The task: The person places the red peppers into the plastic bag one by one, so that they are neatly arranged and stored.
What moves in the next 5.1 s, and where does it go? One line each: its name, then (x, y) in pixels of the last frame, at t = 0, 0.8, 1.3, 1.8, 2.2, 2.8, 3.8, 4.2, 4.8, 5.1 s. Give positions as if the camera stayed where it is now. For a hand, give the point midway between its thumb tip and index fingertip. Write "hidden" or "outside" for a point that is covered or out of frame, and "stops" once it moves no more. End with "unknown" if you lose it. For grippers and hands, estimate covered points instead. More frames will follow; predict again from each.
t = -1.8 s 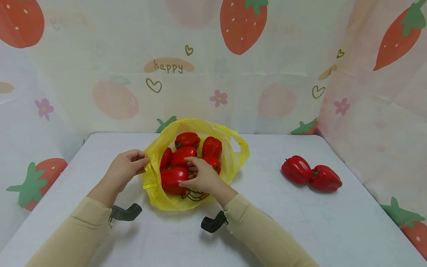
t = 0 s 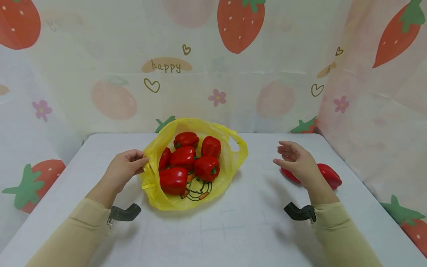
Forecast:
red bell pepper: (330, 177) (330, 177) (330, 177) (330, 177) (324, 177) (323, 178) (326, 169) (315, 161) (298, 148) (283, 147)
right hand: (269, 149) (309, 153) (319, 160) (317, 166) (318, 170) (318, 175) (324, 164) unknown

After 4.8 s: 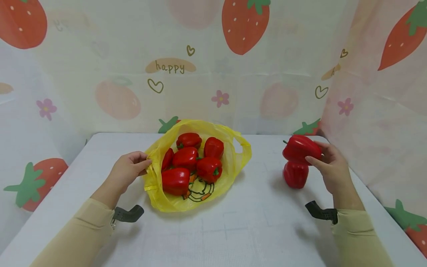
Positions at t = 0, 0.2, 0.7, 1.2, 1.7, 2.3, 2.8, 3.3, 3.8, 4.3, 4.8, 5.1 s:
red bell pepper: (302, 150) (287, 149) (252, 151) (225, 150) (214, 150) (209, 150) (207, 150) (209, 149) stops
right hand: (300, 146) (286, 145) (253, 147) (228, 148) (216, 148) (210, 148) (211, 147) (216, 146) (218, 147) (226, 145) (248, 145) (266, 145)

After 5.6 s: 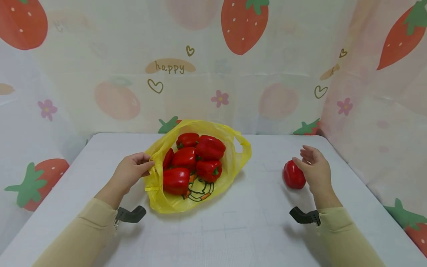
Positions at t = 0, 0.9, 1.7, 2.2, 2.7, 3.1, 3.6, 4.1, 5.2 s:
red bell pepper: (294, 175) (294, 174) (288, 171) (286, 169) (287, 167) (286, 162) (280, 151) (263, 143) (201, 148)
right hand: (290, 149) (290, 163) (284, 168) (285, 166) (286, 163) (286, 159) (280, 149) (264, 142) (205, 147)

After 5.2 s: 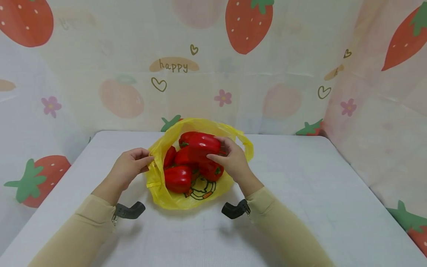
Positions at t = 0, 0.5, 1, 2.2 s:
red bell pepper: (204, 147) (189, 149) (182, 152) (177, 153)
right hand: (208, 146) (193, 147) (189, 149) (197, 149)

